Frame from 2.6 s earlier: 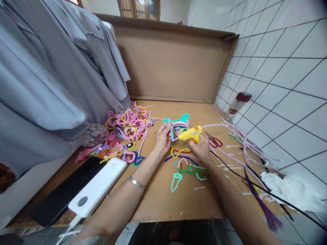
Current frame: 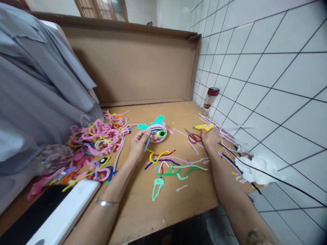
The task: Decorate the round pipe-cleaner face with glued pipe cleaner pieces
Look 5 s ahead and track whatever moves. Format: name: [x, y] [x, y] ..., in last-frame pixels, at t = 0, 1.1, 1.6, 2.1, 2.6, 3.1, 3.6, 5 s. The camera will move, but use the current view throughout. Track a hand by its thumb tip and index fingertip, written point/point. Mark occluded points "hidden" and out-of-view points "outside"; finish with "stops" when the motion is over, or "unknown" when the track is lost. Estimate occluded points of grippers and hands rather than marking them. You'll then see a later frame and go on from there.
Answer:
short blue pipe cleaner piece: [148, 142] hidden hidden hidden hidden hidden hidden [154, 130]
left hand: [152, 132]/[151, 136] [154, 130]/[155, 131] [154, 130]/[156, 131] [152, 131]/[153, 133] [153, 132]/[154, 134] [154, 132]/[154, 135] [155, 132]/[155, 135] [143, 134]/[146, 133]
right hand: [204, 130]/[211, 129] [165, 127]/[166, 125] [162, 129]/[162, 124] [161, 132]/[161, 125] [161, 132]/[162, 125] [160, 132]/[162, 126] [159, 132]/[161, 126] [162, 130]/[165, 126]

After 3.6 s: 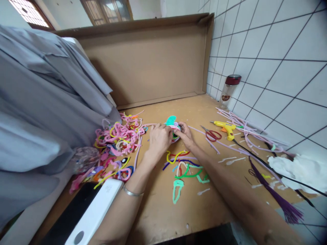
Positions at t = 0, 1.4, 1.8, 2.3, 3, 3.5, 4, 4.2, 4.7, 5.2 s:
round pipe-cleaner face with green ears: [173, 133] [165, 134] [165, 134] [166, 134] [166, 134] [167, 134] [165, 134] [166, 134] [168, 133] [169, 133]
left hand: [171, 132]/[171, 134] [158, 134]/[161, 133] [160, 134]/[163, 132] [161, 133]/[163, 133] [165, 134]/[158, 134] [168, 134]/[161, 133] [166, 134]/[161, 134] [165, 135]/[159, 137] [165, 136]/[164, 137] [164, 135]/[166, 135]
right hand: [174, 131]/[176, 125] [177, 129]/[180, 124] [176, 129]/[179, 124] [177, 129]/[179, 124] [180, 129]/[180, 124] [181, 129]/[179, 124] [180, 129]/[180, 125] [180, 130]/[182, 126] [180, 130]/[184, 128] [179, 130]/[183, 128]

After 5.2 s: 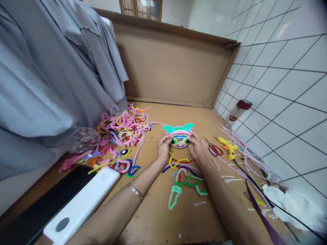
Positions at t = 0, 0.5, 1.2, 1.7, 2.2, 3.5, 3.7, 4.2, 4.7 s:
left hand: [171, 138]/[172, 138] [170, 140]/[170, 141] [178, 138]/[171, 142] stops

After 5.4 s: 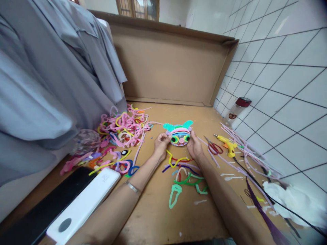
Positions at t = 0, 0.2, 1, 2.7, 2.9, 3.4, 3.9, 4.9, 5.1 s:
right hand: [190, 132]/[187, 129] [188, 134]/[187, 130] [185, 137]/[187, 131] stops

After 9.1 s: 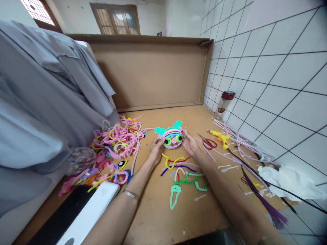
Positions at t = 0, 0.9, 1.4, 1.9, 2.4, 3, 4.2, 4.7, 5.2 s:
left hand: [166, 138]/[163, 138] [166, 138]/[163, 139] [166, 138]/[163, 139] [162, 136]/[161, 139] [161, 136]/[163, 135] [160, 136]/[162, 137] stops

